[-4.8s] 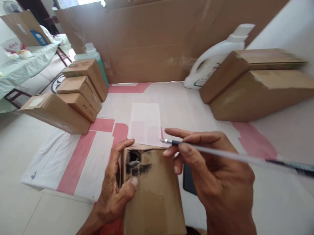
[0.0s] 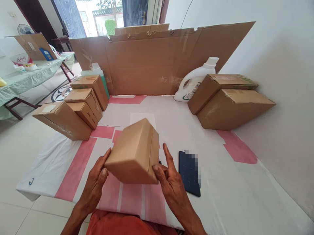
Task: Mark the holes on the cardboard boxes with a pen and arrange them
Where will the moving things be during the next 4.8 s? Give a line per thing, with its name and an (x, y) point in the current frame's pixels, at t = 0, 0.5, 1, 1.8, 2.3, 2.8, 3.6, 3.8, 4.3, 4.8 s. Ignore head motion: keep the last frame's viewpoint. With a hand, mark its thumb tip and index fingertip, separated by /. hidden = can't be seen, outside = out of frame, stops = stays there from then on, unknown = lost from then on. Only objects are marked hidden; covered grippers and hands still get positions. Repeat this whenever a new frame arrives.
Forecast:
plain cardboard box with corner hole: (134, 153) (133, 131) (182, 120) (277, 120) hidden hidden (206, 123) stops
narrow cardboard box with white label: (63, 121) (63, 121) (63, 121) (63, 121) (63, 121) (66, 124) (126, 138) (124, 136) (116, 140) (119, 136)
left hand: (106, 165)/(111, 150) (103, 142)/(107, 133) (146, 153)/(139, 136) (261, 146)/(228, 131) (69, 136)/(42, 131) (62, 138)/(76, 133) (116, 155)/(116, 147) (116, 154)/(115, 145) (98, 154)/(111, 150) (111, 140)/(113, 147)
right hand: (156, 162)/(160, 146) (156, 137)/(152, 132) (165, 145)/(169, 134) unknown

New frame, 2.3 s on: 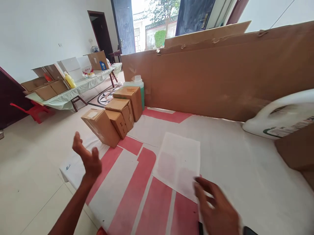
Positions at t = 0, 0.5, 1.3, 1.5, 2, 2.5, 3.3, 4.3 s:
narrow cardboard box with white label: (102, 127) (103, 130) (154, 167) (152, 165) (146, 180) (151, 175) outside outside
left hand: (98, 146)/(82, 133) (94, 140)/(106, 137) (136, 180)/(138, 168) (137, 180)/(139, 166) (118, 179)/(132, 176) (135, 169)/(136, 176) (155, 194)/(160, 183) (160, 207)/(161, 183)
right hand: (181, 177)/(180, 175) (109, 149)/(118, 138) (179, 193)/(171, 178) (180, 197)/(168, 179) (167, 185)/(165, 160) (175, 154)/(169, 163) (177, 196)/(177, 178) (196, 210)/(202, 218)

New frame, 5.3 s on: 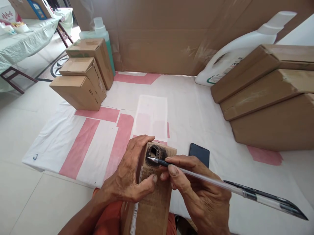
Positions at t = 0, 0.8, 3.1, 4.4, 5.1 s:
narrow cardboard box with white label: (150, 193) (144, 182) (150, 148) (141, 180) (117, 182)
black and clear pen: (226, 186) (178, 123) (167, 145) stops
blue-screened smartphone: (199, 156) (199, 156) hidden (196, 164) (194, 158)
left hand: (156, 176)/(155, 139) (143, 160)/(138, 133) (146, 152)/(143, 133) (139, 152)/(133, 129) (105, 163)/(114, 149)
right hand: (168, 164)/(165, 162) (170, 134)/(171, 136) unknown

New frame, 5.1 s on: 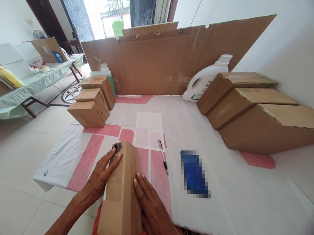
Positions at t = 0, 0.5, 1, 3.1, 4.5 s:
narrow cardboard box with white label: (121, 189) (132, 164) (156, 176) hidden (254, 158)
flat cardboard box with printed text: (86, 114) (86, 114) (86, 114) (107, 125) (136, 164)
left hand: (111, 171)/(118, 156) (127, 170)/(128, 164) (140, 182)/(141, 165) (95, 140)/(97, 133) (121, 152)/(118, 142)
right hand: (146, 206)/(135, 183) (151, 161)/(143, 143) (173, 188)/(168, 164) (116, 131)/(118, 124) (146, 145)/(150, 135)

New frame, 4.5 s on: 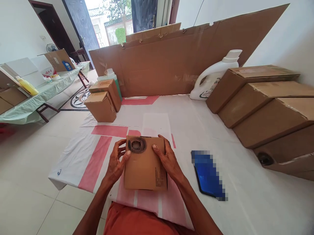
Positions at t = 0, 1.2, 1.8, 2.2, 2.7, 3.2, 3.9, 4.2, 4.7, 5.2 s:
flat cardboard box with printed text: (145, 163) (155, 197) (154, 198) (152, 201) (154, 200) (157, 202) (159, 203) (157, 201) (173, 190) (142, 196)
black and clear pen: (170, 147) (170, 147) (185, 173) (170, 184) (182, 169) (173, 145) (171, 152) stops
blue-screened smartphone: (208, 175) (208, 175) (208, 175) (208, 175) (208, 175) (208, 175) (204, 171) (212, 179) (151, 207) (165, 197)
left hand: (129, 151)/(126, 141) (139, 171)/(136, 156) (146, 191)/(139, 157) (147, 194)/(140, 159) (147, 193)/(140, 158) (144, 185)/(135, 157) (145, 183)/(132, 157) (143, 179)/(131, 158) (141, 187)/(141, 169) (146, 181)/(135, 159)
right hand: (154, 144)/(157, 135) (163, 155)/(166, 154) (171, 165)/(170, 166) (156, 178)/(152, 179) (164, 164)/(163, 168) (171, 153)/(174, 150) (196, 174)/(210, 176) (204, 175)/(199, 170) (162, 186)/(138, 202) (176, 180)/(149, 192)

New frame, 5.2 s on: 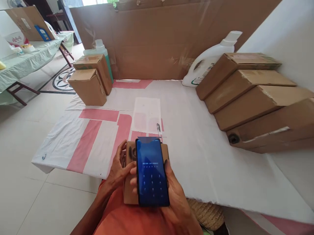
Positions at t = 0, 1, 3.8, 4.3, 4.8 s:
flat cardboard box with printed text: (132, 173) (145, 170) hidden (260, 146) (260, 146)
small cardboard box with loose flap: (88, 87) (88, 87) (102, 95) (141, 125) (133, 127)
blue-screened smartphone: (152, 172) (187, 158) (183, 144) stops
left hand: (136, 160)/(126, 141) (122, 153)/(121, 142) unknown
right hand: (164, 157)/(139, 169) (193, 156)/(193, 156) (110, 108)/(116, 99) (162, 142)/(160, 127) (151, 147)/(148, 133)

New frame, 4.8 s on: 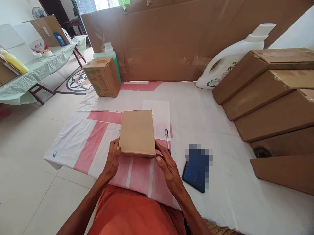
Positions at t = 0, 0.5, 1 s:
small cardboard box with loose flap: (137, 133) (138, 145) (129, 178)
left hand: (117, 145)/(124, 138) (119, 154)/(124, 156) (112, 189)/(118, 191)
right hand: (156, 156)/(154, 140) (169, 138)/(162, 125) (160, 146)/(152, 132)

